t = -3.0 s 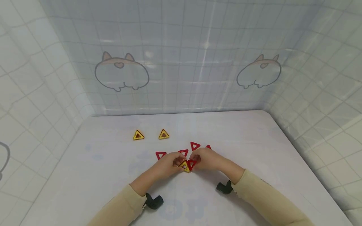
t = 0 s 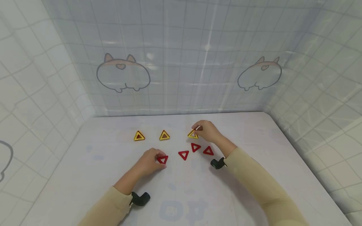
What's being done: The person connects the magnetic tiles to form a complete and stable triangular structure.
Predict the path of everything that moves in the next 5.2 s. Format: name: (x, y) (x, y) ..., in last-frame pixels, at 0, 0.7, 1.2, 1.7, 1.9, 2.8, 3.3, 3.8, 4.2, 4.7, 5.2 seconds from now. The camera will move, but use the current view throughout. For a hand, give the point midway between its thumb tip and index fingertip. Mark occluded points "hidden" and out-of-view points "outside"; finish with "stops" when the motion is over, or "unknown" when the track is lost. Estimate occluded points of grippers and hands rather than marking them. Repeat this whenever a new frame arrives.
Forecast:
red and yellow triangular magnetic tile: (163, 159) (166, 165) (169, 167) (173, 167) (175, 167) (177, 166) (178, 168) (179, 167) (180, 167) (185, 167) (186, 166)
red and yellow triangular magnetic tile: (208, 151) (208, 151) (208, 151) (208, 151) (208, 151) (209, 154) (208, 155) (208, 156) (207, 158) (199, 163) (195, 165)
left hand: (160, 163) (163, 169) (167, 171) (171, 171) (172, 171) (174, 170) (175, 171) (175, 171) (177, 171) (182, 170) (183, 170)
right hand: (188, 133) (189, 129) (198, 141) (203, 153) (203, 154) (202, 157) (200, 157) (203, 158) (202, 161) (194, 165) (190, 168)

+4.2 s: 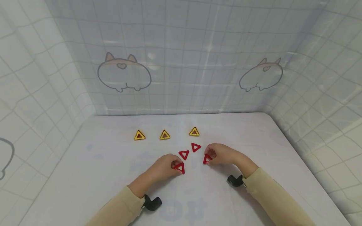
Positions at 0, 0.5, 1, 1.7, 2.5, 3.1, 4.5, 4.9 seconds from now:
red and yellow triangular magnetic tile: (207, 159) (199, 164) (195, 166) (194, 166) (194, 166) (191, 165) stops
red and yellow triangular magnetic tile: (196, 147) (196, 147) (196, 147) (196, 147) (196, 147) (196, 150) (197, 165) (197, 164)
right hand: (202, 161) (194, 165) (191, 168) (189, 168) (189, 148) (192, 151) (192, 168) (191, 168)

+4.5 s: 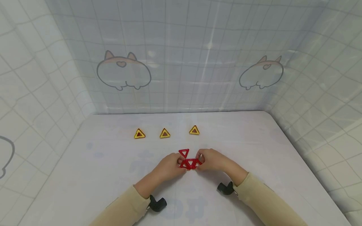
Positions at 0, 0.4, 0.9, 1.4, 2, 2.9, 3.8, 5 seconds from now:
red and yellow triangular magnetic tile: (185, 164) (185, 164) (186, 162) (187, 162) (189, 163) (190, 163) (193, 161) (193, 161)
red and yellow triangular magnetic tile: (184, 153) (184, 153) (184, 153) (184, 153) (184, 153) (185, 153) (183, 153) (185, 161)
left hand: (180, 168) (180, 168) (182, 165) (182, 164) (184, 163) (179, 155) (181, 156) (182, 165)

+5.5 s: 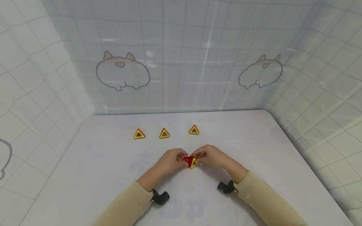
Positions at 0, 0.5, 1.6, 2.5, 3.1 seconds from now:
red and yellow triangular magnetic tile: (193, 161) (193, 160) (193, 160) (195, 160) (210, 141)
red and yellow triangular magnetic tile: (192, 160) (193, 160) (193, 160) (195, 160) (210, 141)
red and yellow triangular magnetic tile: (194, 163) (193, 162) (194, 163) (196, 161) (211, 142)
red and yellow triangular magnetic tile: (188, 160) (190, 161) (191, 161) (193, 160) (209, 141)
left hand: (184, 162) (186, 161) (186, 162) (170, 160) (151, 155)
right hand: (189, 161) (189, 161) (189, 161) (189, 158) (205, 140)

